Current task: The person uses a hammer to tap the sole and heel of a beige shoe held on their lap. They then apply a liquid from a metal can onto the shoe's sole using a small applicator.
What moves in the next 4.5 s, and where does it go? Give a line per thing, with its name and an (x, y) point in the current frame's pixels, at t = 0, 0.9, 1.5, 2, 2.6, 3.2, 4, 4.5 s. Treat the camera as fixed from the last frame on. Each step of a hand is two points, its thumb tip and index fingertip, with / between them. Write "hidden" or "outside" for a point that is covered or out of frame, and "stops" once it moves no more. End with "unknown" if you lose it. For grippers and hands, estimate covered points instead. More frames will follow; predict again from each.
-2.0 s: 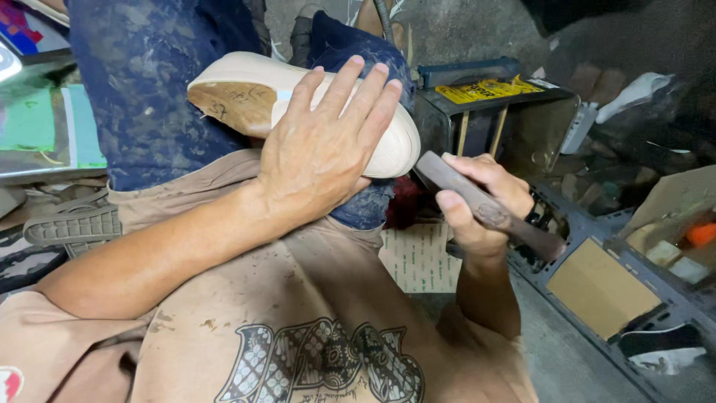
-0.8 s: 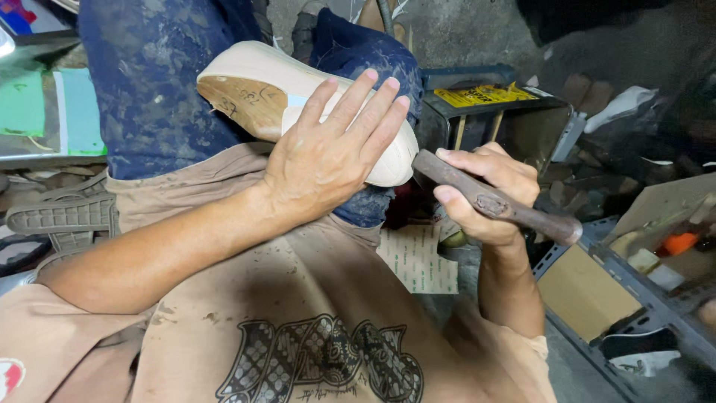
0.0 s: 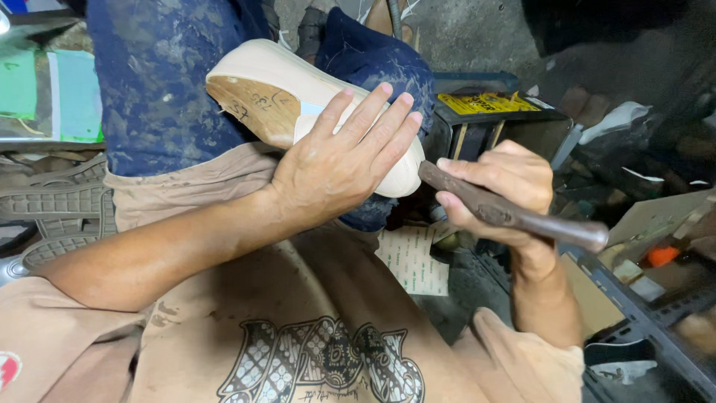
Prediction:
beige slip-on shoe on a wooden last: (310, 110) (333, 88) (341, 98) (330, 155) (331, 171) stops
cobbler's hammer with wooden handle: (494, 210) (502, 220) (468, 223) (480, 182) (458, 109) (504, 53) (519, 222) (510, 240)
left hand: (395, 158)/(418, 124) (336, 92)/(294, 54) (347, 107)/(289, 58) (340, 196)/(310, 140) (335, 210)/(315, 157) (326, 213)/(311, 159) (331, 207)/(313, 160) (332, 205)/(316, 162)
right hand: (440, 196)/(444, 174) (458, 212)/(457, 183) (416, 215)/(418, 194) (455, 182)/(462, 176) (418, 139)/(416, 181) (451, 92)/(455, 139) (494, 226)/(460, 213) (487, 240)/(441, 244)

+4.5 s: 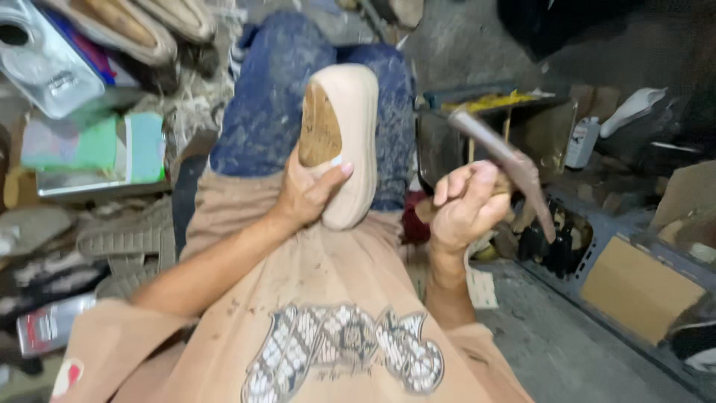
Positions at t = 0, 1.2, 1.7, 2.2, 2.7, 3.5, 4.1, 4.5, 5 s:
beige slip-on shoe on a wooden last: (347, 143) (326, 108) (320, 106) (319, 107) (303, 115) (323, 96) (322, 88) (372, 156) (380, 151)
cobbler's hammer with wooden handle: (517, 168) (483, 142) (500, 164) (457, 152) (433, 144) (480, 138) (529, 153) (526, 159) (598, 159)
left hand: (353, 172)/(335, 142) (346, 139)/(335, 117) (338, 147)/(337, 128) (338, 139)/(332, 123) (390, 170)/(397, 109) (392, 136)/(349, 93) (388, 133)/(350, 82) (395, 170)/(365, 125) (426, 153)/(411, 116)
right hand: (496, 173)/(456, 190) (455, 161)/(448, 178) (450, 179)/(452, 187) (441, 165)/(423, 160) (406, 156)/(422, 140) (458, 150)/(458, 133) (500, 154)/(458, 170) (507, 166)/(482, 177) (576, 175)/(568, 154)

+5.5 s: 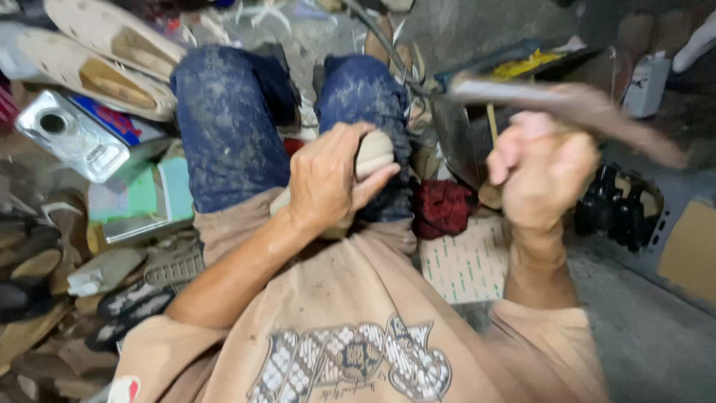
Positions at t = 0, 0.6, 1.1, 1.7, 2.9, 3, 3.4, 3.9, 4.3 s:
beige slip-on shoe on a wooden last: (345, 177) (339, 180) (335, 176) (331, 176) (320, 168) (319, 165) (320, 130) stops
cobbler's hammer with wooden handle: (571, 106) (498, 109) (514, 61) (471, 111) (396, 165) (468, 154) (447, 126) (398, 116) (426, 126)
left hand: (396, 173)/(374, 137) (361, 135)/(352, 100) (350, 124)/(354, 104) (301, 110)/(340, 94) (322, 212)/(294, 146) (318, 209)/(289, 145) (318, 163)/(304, 126) (314, 152)/(314, 132) (310, 144)/(316, 132)
right hand: (532, 122)/(499, 150) (485, 128)/(472, 135) (489, 82)/(463, 108) (453, 135)/(440, 139) (372, 171)/(376, 168) (447, 164)/(418, 197) (425, 152)/(422, 142) (379, 138)/(385, 126) (417, 143)/(400, 162)

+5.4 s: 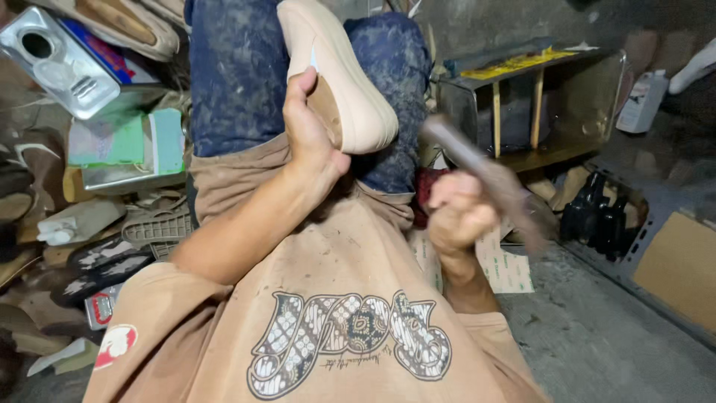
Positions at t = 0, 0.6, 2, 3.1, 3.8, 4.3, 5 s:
beige slip-on shoe on a wooden last: (339, 81) (331, 91) (321, 99) (313, 101) (314, 102) (327, 100) (328, 98)
cobbler's hammer with wooden handle: (494, 179) (528, 196) (647, 292) (381, 135) (366, 169) (529, 147) (359, 137)
left hand: (312, 78)/(326, 66) (320, 84)/(321, 91) (271, 85)/(264, 72) (204, 90)/(276, 85) (184, 90)/(277, 78) (188, 78)/(277, 74) (200, 81)/(277, 72)
right hand: (478, 201)/(438, 210) (500, 203)/(497, 185) outside/(637, 289) (356, 161)/(365, 156) (363, 184)/(370, 185) (489, 150)/(483, 154) (341, 162)/(341, 150)

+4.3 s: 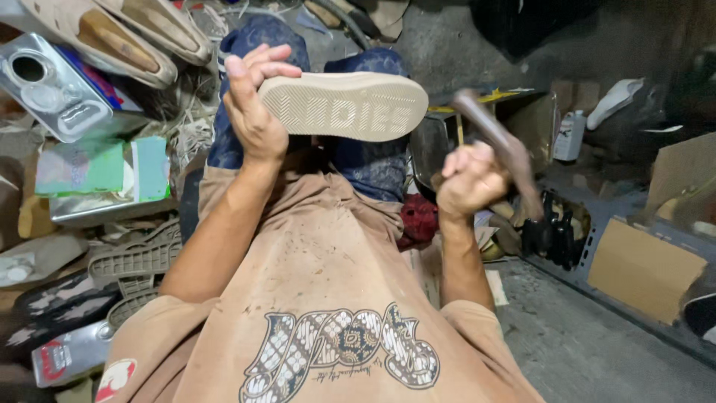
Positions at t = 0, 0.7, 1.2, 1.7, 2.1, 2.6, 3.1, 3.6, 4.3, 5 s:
beige slip-on shoe on a wooden last: (342, 105) (344, 103) (340, 169) (324, 96) (336, 92) (334, 90) (337, 98) (339, 99) (339, 93) (343, 113)
cobbler's hammer with wooden handle: (507, 148) (377, 132) (563, 219) (470, 197) (428, 186) (421, 176) (430, 157) (417, 173) (415, 151) (412, 172)
left hand: (225, 78)/(295, 84) (235, 82)/(295, 81) (312, 194)/(296, 144) (322, 107)/(303, 82) (319, 77)/(323, 78) (320, 76)/(322, 80) (328, 82)/(316, 83) (333, 83)/(302, 74) (330, 89)/(315, 67) (335, 131)/(311, 93)
right hand: (475, 151)/(469, 156) (362, 154)/(359, 146) (576, 270)/(528, 187) (453, 192)/(446, 162) (401, 177)/(405, 157) (391, 170)/(396, 148) (396, 159)/(390, 143) (387, 167)/(390, 148) (378, 153)/(375, 136) (381, 170)/(381, 151)

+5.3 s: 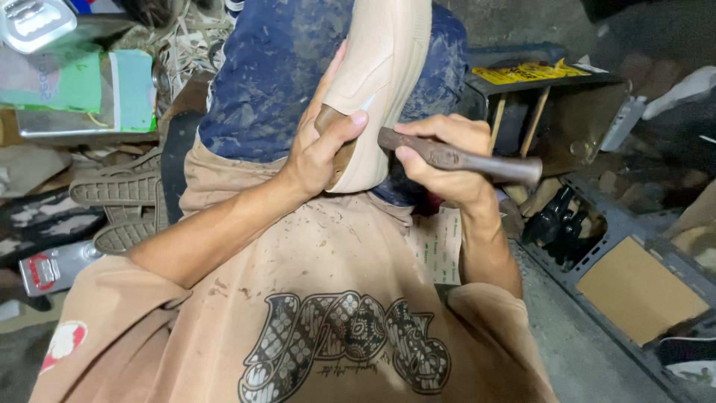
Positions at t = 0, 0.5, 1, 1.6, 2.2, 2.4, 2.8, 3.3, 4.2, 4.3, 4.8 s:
beige slip-on shoe on a wooden last: (375, 90) (362, 140) (362, 136) (362, 134) (358, 131) (360, 127) (362, 133) (368, 127) (394, 109) (335, 80) (350, 80)
cobbler's hammer with wooden handle: (450, 158) (445, 205) (445, 176) (457, 160) (453, 167) (462, 163) (478, 126) (489, 109) (581, 160) (529, 179) (486, 172)
left hand: (361, 123)/(342, 58) (369, 103)/(350, 42) (371, 105)/(354, 44) (380, 102)/(356, 37) (382, 102)/(361, 31) (381, 100)/(361, 31) (387, 102)/(369, 31) (390, 109)/(376, 38) (387, 170)/(437, 34) (377, 142)/(422, 27) (410, 135)/(418, 16)
right hand: (399, 160)/(400, 142) (411, 196)/(415, 168) (401, 170)/(402, 152) (409, 153)/(411, 134) (412, 157)/(424, 127) (420, 154)/(428, 124) (424, 128)/(422, 112) (432, 120)/(430, 101) (535, 150)/(532, 114) (490, 165)/(493, 133) (453, 151)/(473, 122)

